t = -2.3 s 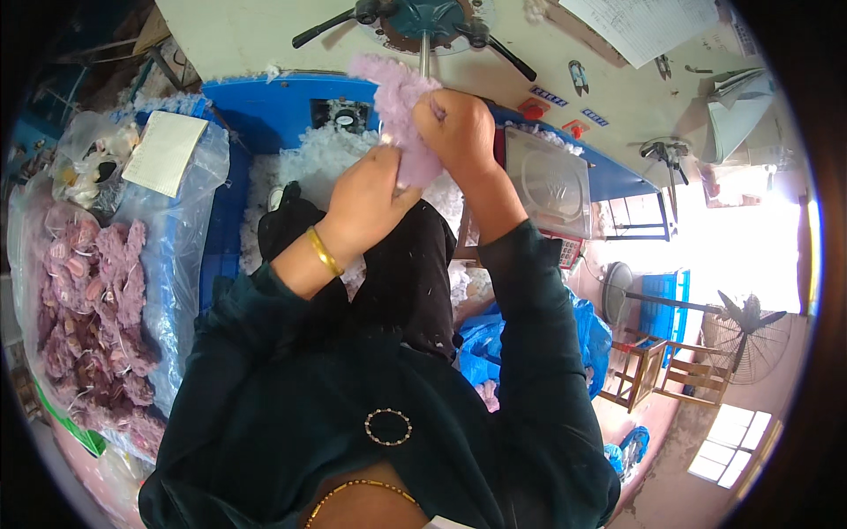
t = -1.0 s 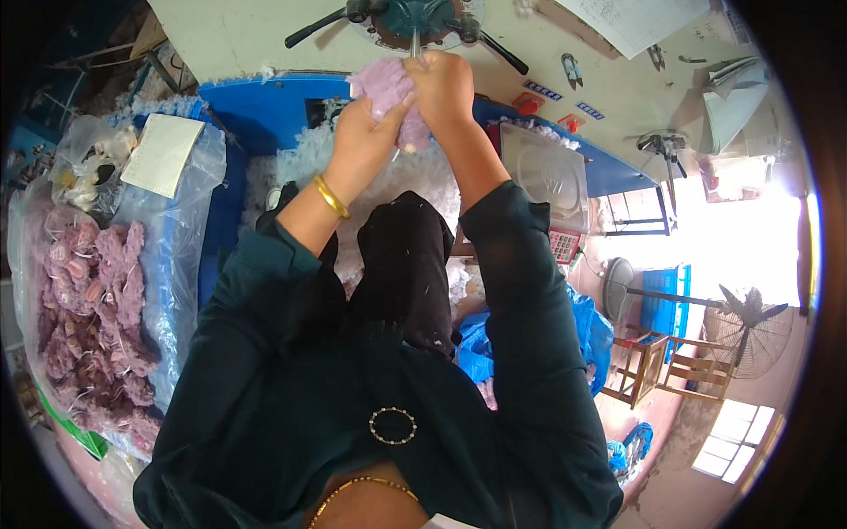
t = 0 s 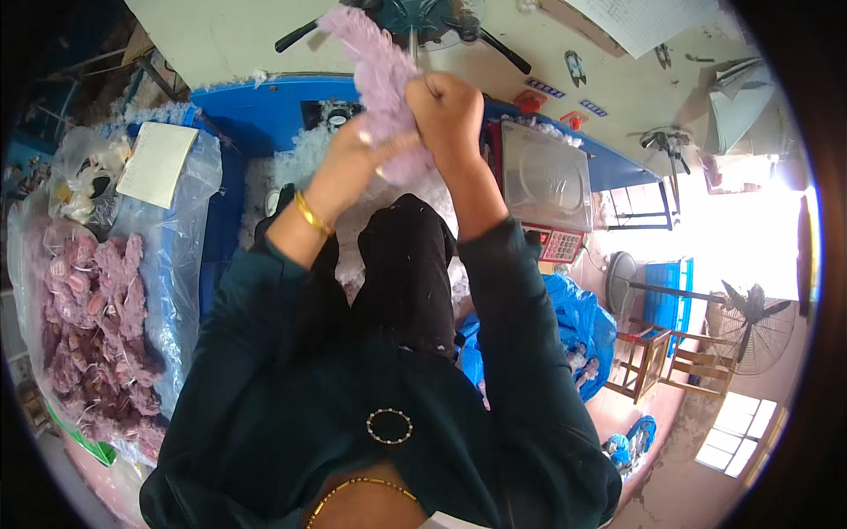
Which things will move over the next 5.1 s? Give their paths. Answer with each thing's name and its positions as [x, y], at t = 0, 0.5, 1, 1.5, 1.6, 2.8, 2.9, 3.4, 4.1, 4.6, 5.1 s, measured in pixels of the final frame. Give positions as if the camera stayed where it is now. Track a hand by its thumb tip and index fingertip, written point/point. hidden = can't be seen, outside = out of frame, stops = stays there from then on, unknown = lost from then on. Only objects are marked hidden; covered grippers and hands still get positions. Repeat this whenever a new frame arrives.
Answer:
pink plush bunny doll: [388, 103] [413, 146] [403, 111] [417, 120] [398, 130] [542, 180] [544, 178] [542, 183] hidden hidden hidden
pink plush bunny doll: hidden hidden hidden hidden hidden hidden hidden hidden [121, 280] [208, 207] [370, 232]
left hand: [410, 147]/[411, 123] [395, 133]/[412, 135] [412, 124]/[414, 111] [420, 130]/[405, 109] [389, 131]/[385, 119] [359, 212]/[376, 218] [351, 217]/[368, 225] [312, 224]/[325, 231] [159, 269]/[145, 270] [207, 245]/[209, 235] [337, 255]/[336, 243]
right hand: [411, 91]/[424, 109] [441, 125]/[438, 136] [406, 111]/[410, 101] [441, 81]/[418, 99] [396, 112]/[407, 111] [541, 168]/[548, 164] [546, 165]/[556, 167] [568, 170]/[576, 185] [575, 312]/[581, 281] [432, 231]/[424, 213] [386, 252]/[353, 229]

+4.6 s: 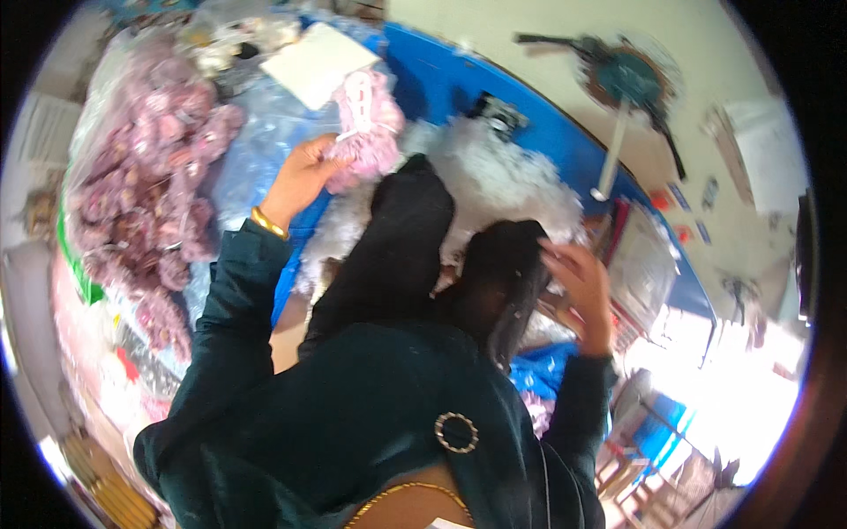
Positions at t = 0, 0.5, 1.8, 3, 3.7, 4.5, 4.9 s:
pink plush bunny doll: [364, 132] [527, 241] [590, 180] [597, 171] [595, 158] [549, 188] [578, 171]
left hand: [344, 167]/[350, 158] [490, 245]/[499, 235] [572, 161]/[570, 154] [560, 199]/[572, 184] [583, 202]/[576, 170] [564, 188]/[570, 197] [586, 157]/[587, 172]
right hand: [551, 266]/[551, 247] [535, 265]/[505, 230] [588, 188]/[592, 181] [618, 133]/[625, 135] [625, 112]/[631, 119] [532, 234]/[548, 225] [590, 154]/[603, 165]

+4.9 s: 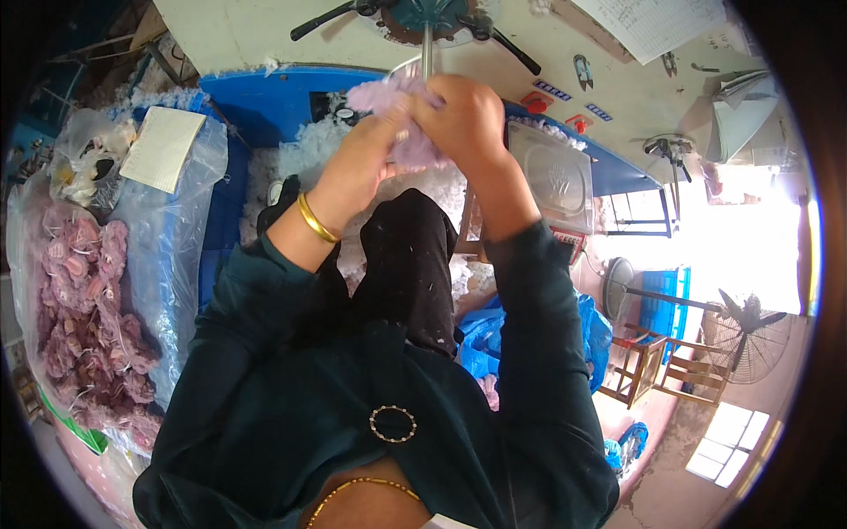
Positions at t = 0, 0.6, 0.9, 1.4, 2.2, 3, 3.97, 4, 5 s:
pink plush bunny doll: [408, 126] [403, 134] [396, 111] [403, 96] [408, 93] [396, 119] [443, 112] [448, 109] [454, 120]
left hand: [403, 109]/[420, 121] [403, 135]/[407, 138] [417, 132]/[422, 135] [409, 107]/[406, 111] [416, 156]/[416, 119] [413, 176]/[417, 153] [449, 139]/[450, 118] [454, 139]/[454, 120] [452, 159]/[443, 124]
right hand: [412, 103]/[434, 105] [413, 90]/[430, 101] [410, 68]/[425, 77] [411, 58]/[423, 70] [428, 109]/[443, 119] [425, 112]/[439, 123] [424, 124]/[436, 92] [435, 122]/[442, 92] [466, 113]/[463, 100]

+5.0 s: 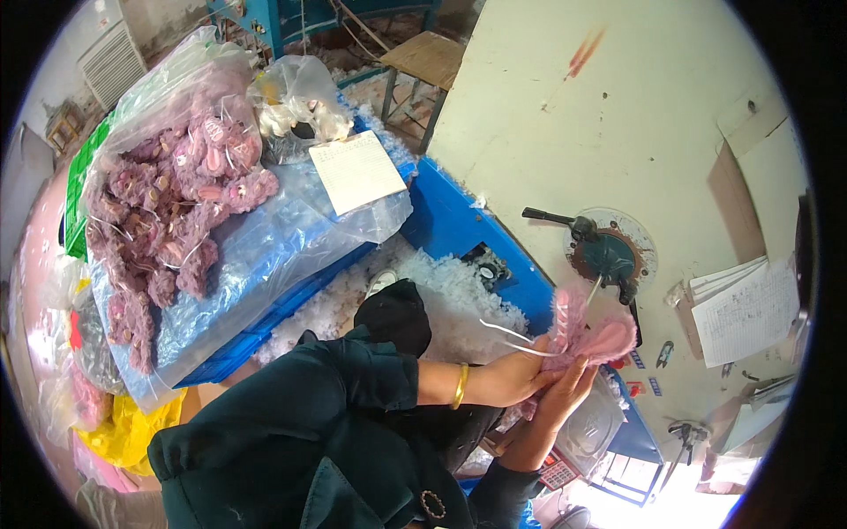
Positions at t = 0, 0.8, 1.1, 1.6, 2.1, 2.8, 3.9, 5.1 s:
pink plush bunny doll: [572, 350] [547, 338] [534, 388] [581, 430] [584, 428] hidden hidden hidden
pink plush bunny doll: hidden hidden hidden hidden [266, 191] [504, 384] [508, 393] [549, 325]
left hand: [557, 378]/[566, 351] [542, 370]/[545, 331] [506, 402]/[524, 375] [300, 243]/[285, 224] [262, 223]/[252, 213] [457, 398]/[485, 372] [498, 390]/[516, 375] [560, 304]/[558, 308]
right hand: [585, 354]/[586, 340] [563, 340]/[563, 332] [521, 409]/[557, 383] [591, 450]/[602, 455] [590, 415]/[598, 420] [513, 417]/[530, 402] [498, 394]/[502, 378] [589, 293]/[599, 293]

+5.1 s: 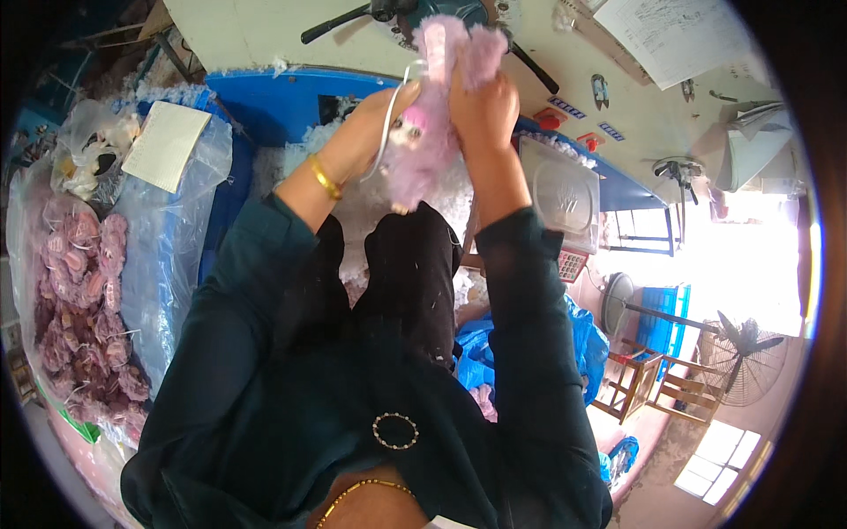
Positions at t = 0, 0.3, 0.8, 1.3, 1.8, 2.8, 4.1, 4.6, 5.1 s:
pink plush bunny doll: [423, 126] [432, 145] [439, 119] [419, 173] [408, 184] [413, 116] [443, 88] [414, 121] [424, 124]
left hand: [414, 96]/[425, 101] [418, 167]/[415, 145] [438, 159]/[416, 121] [391, 139]/[410, 137] [400, 133]/[431, 134] [420, 119]/[422, 138] [431, 143]/[439, 115] [418, 162]/[426, 131] [427, 141]/[425, 125]
right hand: [445, 64]/[461, 58] [445, 110]/[453, 109] [456, 53]/[469, 54] [464, 172]/[433, 166] [415, 192]/[442, 191] [426, 66]/[438, 74] [444, 101]/[440, 103] [438, 121]/[452, 141] [426, 133]/[448, 111]

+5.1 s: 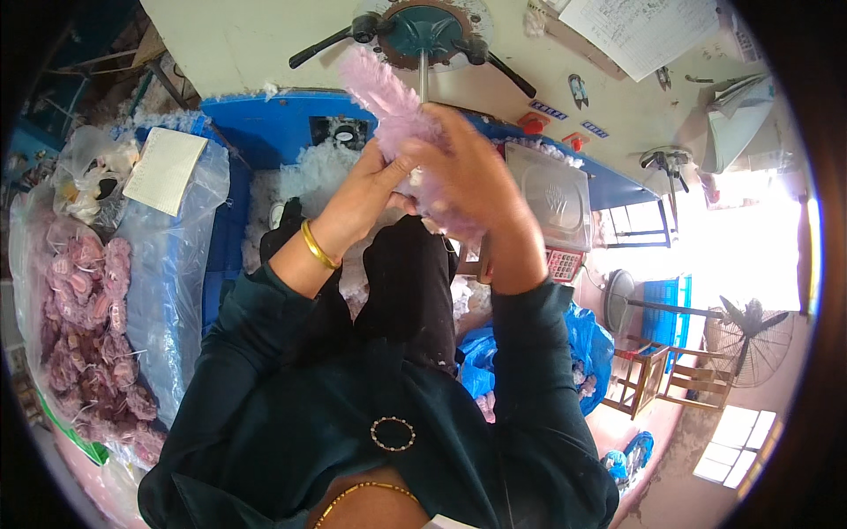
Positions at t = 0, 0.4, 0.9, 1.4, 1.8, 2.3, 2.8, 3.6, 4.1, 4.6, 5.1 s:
pink plush bunny doll: [410, 139] [408, 138] [406, 145] [412, 125] [440, 201] [551, 210] [487, 189] [419, 241] hidden hidden hidden
pink plush bunny doll: hidden hidden hidden hidden hidden hidden hidden [100, 300] [119, 266] [118, 262] [122, 237]
left hand: [413, 154]/[411, 139] [412, 151]/[414, 135] [398, 149]/[395, 134] [419, 110]/[409, 113] [387, 225]/[398, 204] [311, 238]/[324, 243] [339, 237]/[354, 240] [386, 250]/[385, 254] [120, 270]/[112, 290] [134, 275]/[122, 274] [133, 241]/[137, 236]
right hand: [412, 147]/[432, 125] [403, 150]/[427, 115] [393, 134]/[425, 116] [425, 73]/[423, 87] [449, 221]/[470, 175] [573, 197]/[592, 203] [481, 192]/[495, 184] [454, 274]/[442, 233] [575, 309]/[576, 290] [453, 246]/[446, 221] [390, 249]/[381, 231]

